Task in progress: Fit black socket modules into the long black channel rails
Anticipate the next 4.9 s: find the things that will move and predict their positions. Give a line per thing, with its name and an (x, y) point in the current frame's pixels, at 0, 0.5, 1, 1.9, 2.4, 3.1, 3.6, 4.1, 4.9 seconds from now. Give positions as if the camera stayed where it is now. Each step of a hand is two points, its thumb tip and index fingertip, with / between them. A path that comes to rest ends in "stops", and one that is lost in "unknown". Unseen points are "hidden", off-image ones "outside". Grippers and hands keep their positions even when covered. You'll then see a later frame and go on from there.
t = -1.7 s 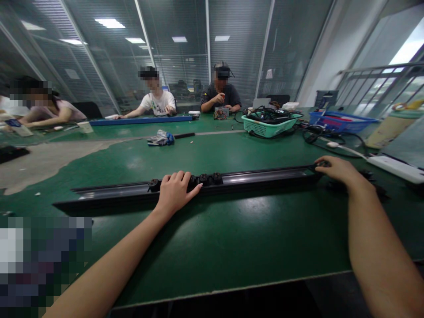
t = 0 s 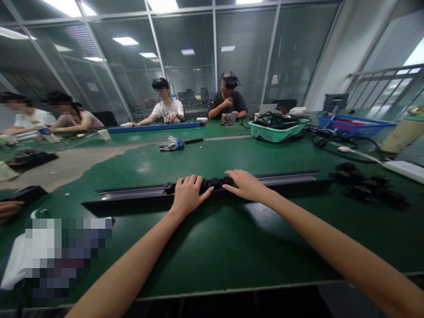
black socket module: (228, 182) (232, 180) (252, 178) (280, 174) (303, 170) (337, 167) (328, 169) hidden hidden
right hand: (224, 186)/(225, 177) (228, 183)/(229, 180) (246, 182)/(247, 179) (274, 178)/(276, 175) (295, 174)/(298, 172) (328, 168)/(332, 166) (321, 170)/(324, 169) (330, 158)/(333, 157) (212, 187)/(213, 182)

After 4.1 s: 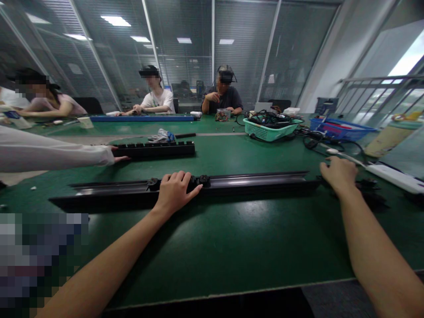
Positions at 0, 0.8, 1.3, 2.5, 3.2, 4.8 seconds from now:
black socket module: (205, 181) (207, 180) (251, 176) (313, 168) hidden hidden
black socket module: (193, 182) (193, 182) (193, 182) (193, 182) (204, 182) (331, 167)
left hand: (201, 186)/(191, 180) (202, 191)/(190, 179) (208, 197)/(204, 184) (185, 175)/(175, 174) (168, 172)/(159, 179) (174, 178)/(171, 180)
right hand: (320, 160)/(322, 159) (201, 185)/(202, 181) (245, 181)/(244, 177) (312, 169)/(311, 166) (196, 188)/(195, 175) (325, 171)/(324, 169)

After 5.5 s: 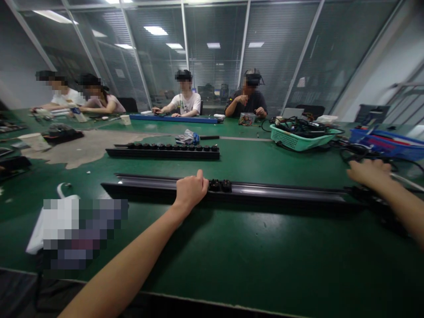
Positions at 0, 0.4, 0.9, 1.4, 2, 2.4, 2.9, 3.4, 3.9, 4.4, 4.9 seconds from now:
black socket module: (226, 185) (229, 186) (261, 187) (354, 191) (378, 184) (342, 173) hidden hidden hidden hidden hidden
black socket module: (214, 185) (214, 185) (214, 185) (214, 185) (214, 185) (214, 185) (214, 185) (217, 183) (310, 189) (390, 190) (334, 174)
right hand: (346, 168)/(352, 169) (226, 190)/(227, 179) (254, 190)/(254, 186) (346, 196)/(344, 191) (367, 189)/(373, 189) (338, 171)/(348, 178) (292, 167)/(293, 168) (211, 189)/(214, 182) (306, 192)/(302, 188) (384, 190)/(381, 186) (329, 174)/(336, 173)

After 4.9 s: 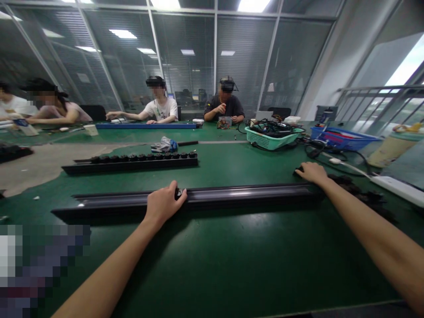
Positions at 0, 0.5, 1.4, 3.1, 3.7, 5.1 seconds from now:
long black channel rail: (193, 200) (193, 200) (193, 200) (193, 200) (178, 210) (315, 196)
black socket module: (299, 170) (329, 180) hidden hidden hidden hidden
black socket module: (178, 193) (178, 193) (172, 195) (344, 186) hidden hidden
left hand: (186, 190)/(176, 192) (186, 190)/(176, 192) (162, 183)/(159, 189) (164, 185)/(160, 189) (174, 186)/(170, 191) (193, 198)/(185, 204)
right hand: (296, 170)/(302, 169) (327, 178)/(335, 181) (166, 204)/(173, 192) (334, 189)/(326, 184) (203, 215)/(207, 195) (287, 188)/(305, 186)

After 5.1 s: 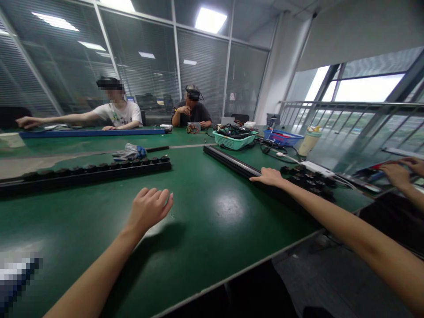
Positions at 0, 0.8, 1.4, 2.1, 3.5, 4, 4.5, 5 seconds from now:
long black channel rail: (266, 179) (274, 174) (269, 170) (235, 164) hidden hidden hidden hidden
black rail filled with sockets: (89, 175) (89, 175) (89, 175) (96, 176) (171, 205) (180, 202) (179, 196) (179, 197)
black socket module: hidden hidden hidden hidden (229, 191) (243, 180) (240, 177) (242, 177)
black socket module: hidden hidden hidden hidden (220, 192) (238, 182) (233, 179) (235, 179)
left hand: (172, 197)/(164, 203) (175, 199)/(167, 204) (175, 198)/(167, 206) (166, 196)/(160, 204) (160, 193)/(156, 187) (174, 197)/(163, 197) (170, 192)/(161, 187) (177, 202)/(165, 189)
right hand: (250, 178)/(262, 175) (259, 171)/(267, 166) (255, 167)/(263, 162) (163, 172)/(168, 158) (233, 203)/(225, 190) (248, 190)/(239, 176) (237, 186)/(237, 173) (241, 187)/(239, 176)

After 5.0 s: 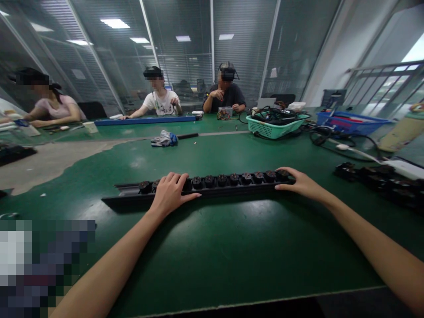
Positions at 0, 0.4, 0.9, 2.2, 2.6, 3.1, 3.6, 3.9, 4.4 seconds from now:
black socket module: (282, 175) (296, 177) (297, 177) (298, 174) (300, 174) (307, 173) (311, 172) (316, 174) (309, 171)
black socket module: (270, 175) (283, 179) stops
left hand: (199, 194)/(189, 178) (209, 200)/(196, 184) (209, 200)/(197, 185) (208, 197)/(196, 183) (209, 197)/(197, 183) (209, 196)/(198, 180) stops
right hand: (277, 186)/(276, 172) (293, 190)/(286, 175) (292, 180)/(288, 168) (289, 176)/(293, 174) (292, 176)/(296, 174) (297, 175)/(300, 174) (301, 174)/(305, 172) (306, 175)/(312, 175) (305, 173)/(310, 167)

